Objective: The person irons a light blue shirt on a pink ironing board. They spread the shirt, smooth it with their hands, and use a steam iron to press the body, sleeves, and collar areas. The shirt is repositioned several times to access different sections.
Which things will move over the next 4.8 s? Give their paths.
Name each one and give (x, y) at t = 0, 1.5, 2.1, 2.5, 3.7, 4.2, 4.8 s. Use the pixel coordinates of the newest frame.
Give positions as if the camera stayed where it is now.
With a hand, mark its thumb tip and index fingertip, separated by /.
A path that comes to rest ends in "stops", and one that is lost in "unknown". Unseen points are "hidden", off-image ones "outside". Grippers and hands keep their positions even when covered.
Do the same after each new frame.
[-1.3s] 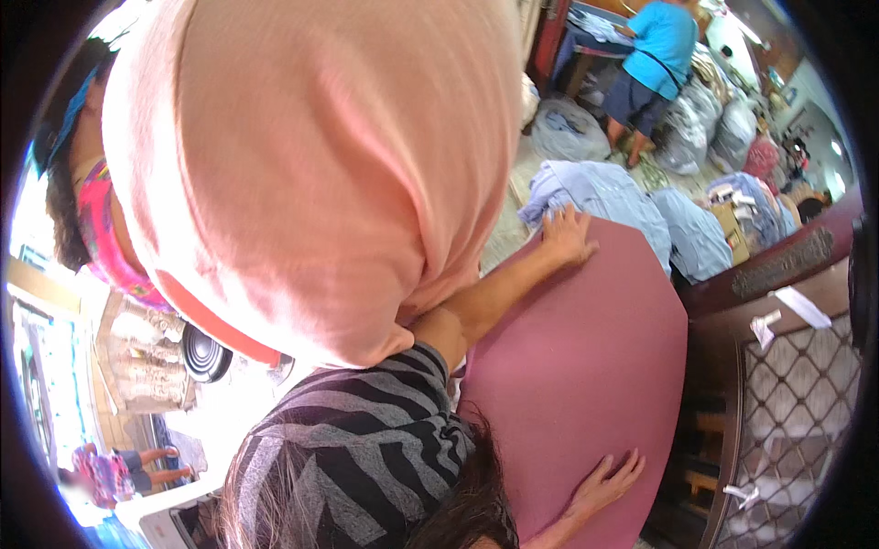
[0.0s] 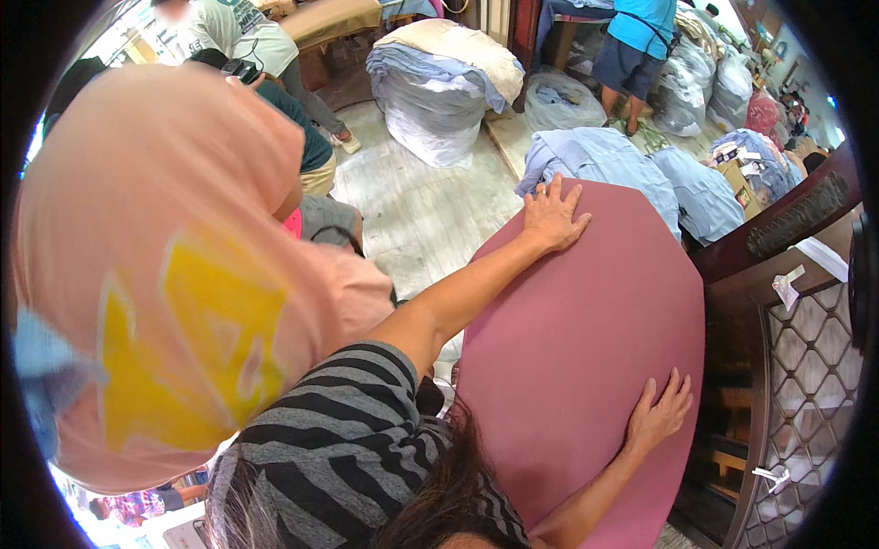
light blue shirt: (604, 162) (609, 185) (610, 175) (614, 161) (617, 288) (617, 286) (627, 272)
left hand: (588, 219)/(576, 187) (559, 179)/(557, 182) (581, 149)/(571, 151) (605, 107)/(599, 108) (524, 271)/(541, 254) (543, 230)/(549, 234) (554, 114)/(588, 116)
right hand: (653, 383)/(677, 372) (659, 408)/(674, 407) (605, 187)/(621, 171) (661, 185)/(664, 180) (615, 404)/(637, 392) (660, 431)/(661, 420) (711, 458)/(718, 412)

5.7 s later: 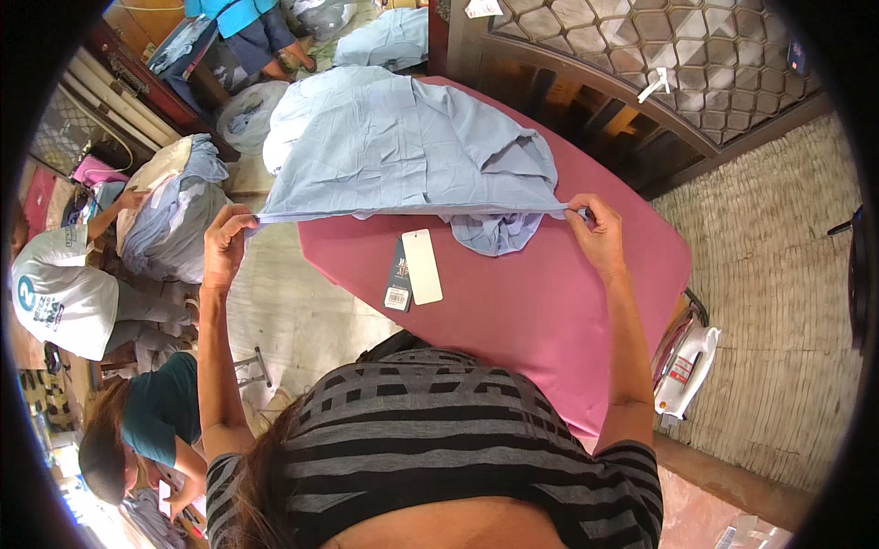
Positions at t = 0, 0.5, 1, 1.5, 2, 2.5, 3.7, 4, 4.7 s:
light blue shirt: (419, 162) (403, 161) (416, 165) (402, 162) (356, 167) (345, 153) hidden hidden (210, 106)
left hand: (243, 223)/(252, 222) (258, 223)/(269, 216) (239, 204)/(240, 191) (190, 170)/(195, 163) (148, 157)/(158, 133) (144, 151)/(143, 137) unknown
right hand: (572, 215)/(572, 209) (576, 226)/(572, 221) (579, 236)/(572, 230) (634, 187)/(640, 184) (495, 184)/(491, 169) (466, 170)/(469, 154) unknown

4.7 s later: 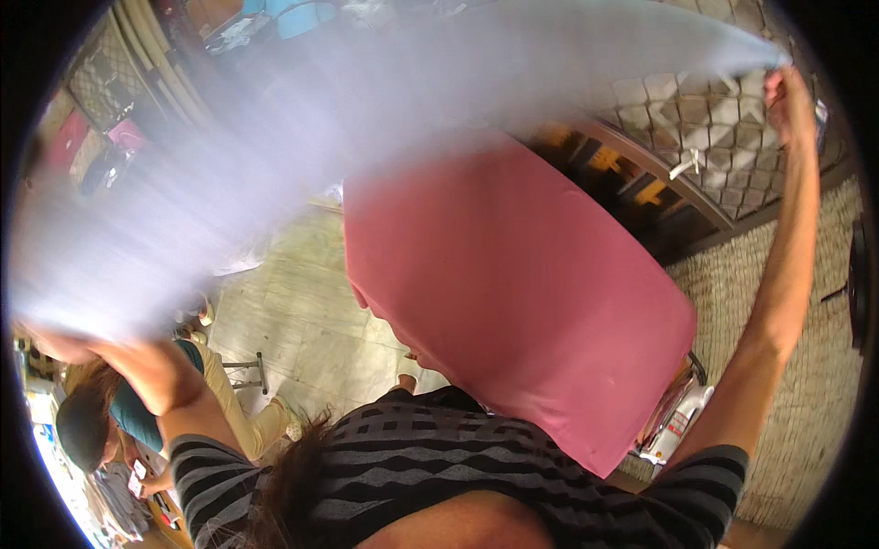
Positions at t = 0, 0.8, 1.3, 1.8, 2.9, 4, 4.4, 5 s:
light blue shirt: (330, 117) (521, 271) (515, 272) (502, 271) (524, 292) (515, 288) (516, 295) (541, 288)
left hand: (31, 320)/(37, 246) (529, 436)/(526, 433) (518, 320)/(533, 293) (402, 193)/(406, 170) (459, 122)/(450, 117) (472, 151)/(463, 146) (466, 147)/(458, 146) (647, 342)/(656, 347)
right hand: (779, 66)/(769, 65) (699, 254)/(701, 252) (623, 331)/(645, 314) (630, 348)/(652, 333) (639, 353)/(666, 351) (666, 361)/(675, 361) (646, 369)/(666, 363) (634, 370)/(665, 369)

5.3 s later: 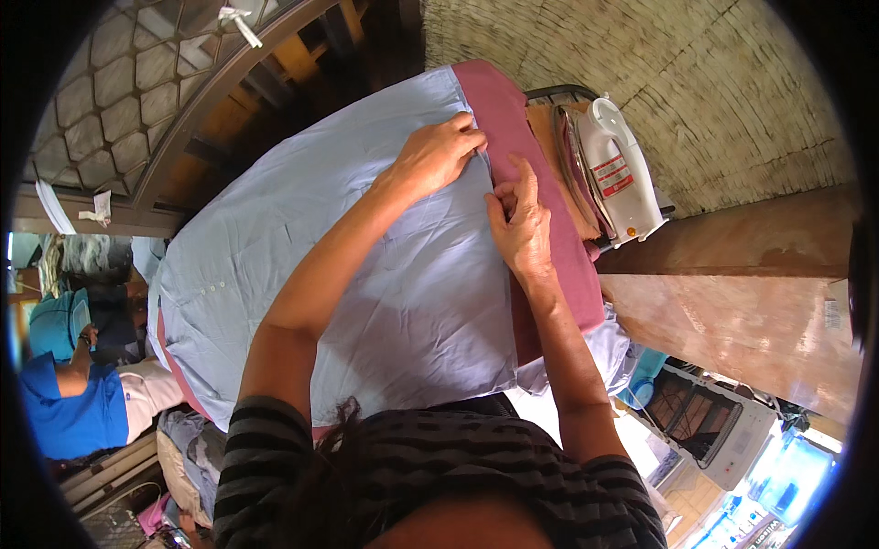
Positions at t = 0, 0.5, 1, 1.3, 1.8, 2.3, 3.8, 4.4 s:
light blue shirt: (350, 254) (340, 258) (335, 263) (339, 270) stops
white clothes iron: (614, 173) (614, 173) (614, 173) (614, 173) (614, 173) (613, 177) (483, 165) (441, 188)
left hand: (471, 152)/(478, 147) (463, 192)/(468, 160) (472, 203)/(474, 164) (477, 203)/(475, 165) (493, 204)/(484, 161) (488, 199)/(477, 165) (337, 216)/(316, 196) (322, 208)/(315, 210)
right hand: (491, 200)/(512, 155) (497, 181)/(495, 168) (493, 200)/(488, 177) (499, 219)/(505, 211) (518, 217)/(523, 207) (615, 139)/(623, 155) (458, 123)/(485, 114) (428, 180)/(440, 156)

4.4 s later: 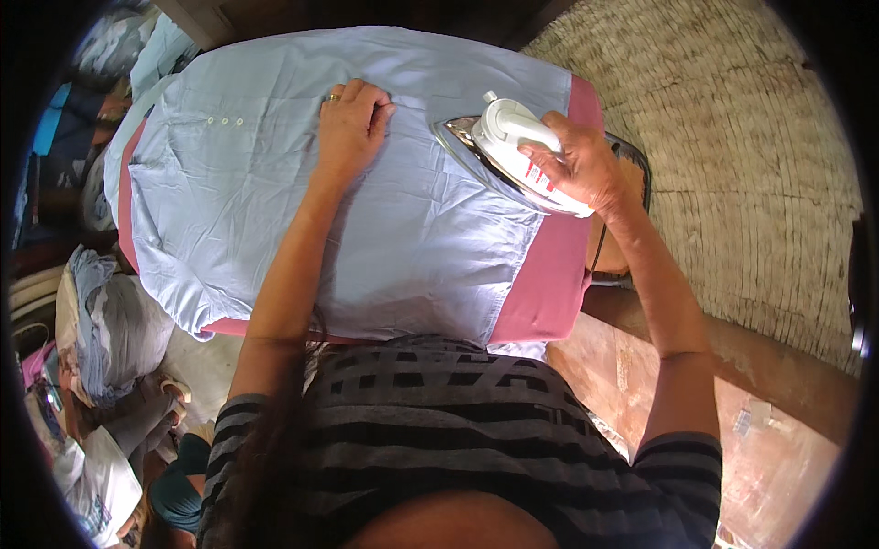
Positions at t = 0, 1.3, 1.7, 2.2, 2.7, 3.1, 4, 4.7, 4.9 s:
white clothes iron: (519, 162) (465, 109) (488, 124) (483, 137) (509, 222) (479, 174) (481, 144) (508, 138) (512, 126)
left hand: (390, 108)/(383, 106) (336, 100)/(325, 76) (335, 99)/(332, 84) (350, 105)/(342, 92) (346, 100)/(339, 98) (343, 101)/(336, 99) (335, 95)/(325, 93) (427, 155)/(426, 111) (429, 153)/(428, 111)
right hand: (520, 150)/(536, 138) (450, 98)/(469, 82) (469, 99)/(486, 86) (478, 90)/(506, 102) (510, 208)/(530, 199) (475, 145)/(503, 149) (467, 115)/(488, 109) (507, 92)/(532, 102) (513, 81)/(538, 90)

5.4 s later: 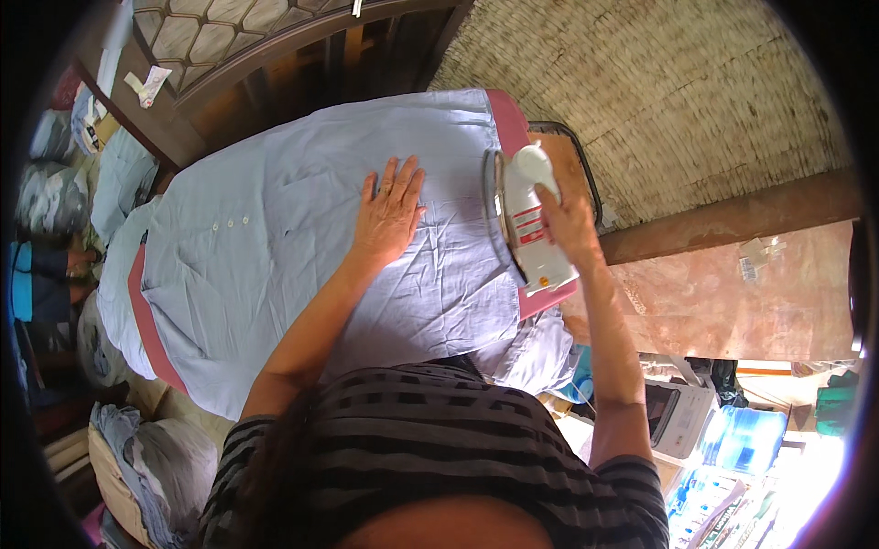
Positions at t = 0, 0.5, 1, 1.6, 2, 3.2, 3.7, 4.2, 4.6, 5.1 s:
white clothes iron: (529, 222) (492, 188) (534, 249) (531, 236) (534, 231) (503, 174) (477, 172) (450, 165) (453, 173) (513, 179)
left hand: (424, 210)/(419, 173) (412, 216)/(409, 179) (464, 194)/(469, 171) (466, 199)/(468, 169) (465, 195)/(466, 168) (410, 210)/(385, 173) (374, 208)/(338, 182) (359, 215)/(329, 187) (366, 219)/(341, 187) (359, 215)/(334, 185)
right hand: (536, 193)/(543, 195) (499, 158)/(504, 165) (546, 227)/(552, 231) (541, 209)/(548, 212) (545, 210)/(553, 199) (511, 168)/(515, 157) (476, 160)/(483, 148) (441, 141)/(444, 136) (446, 145)/(459, 147) (515, 135)/(518, 146)

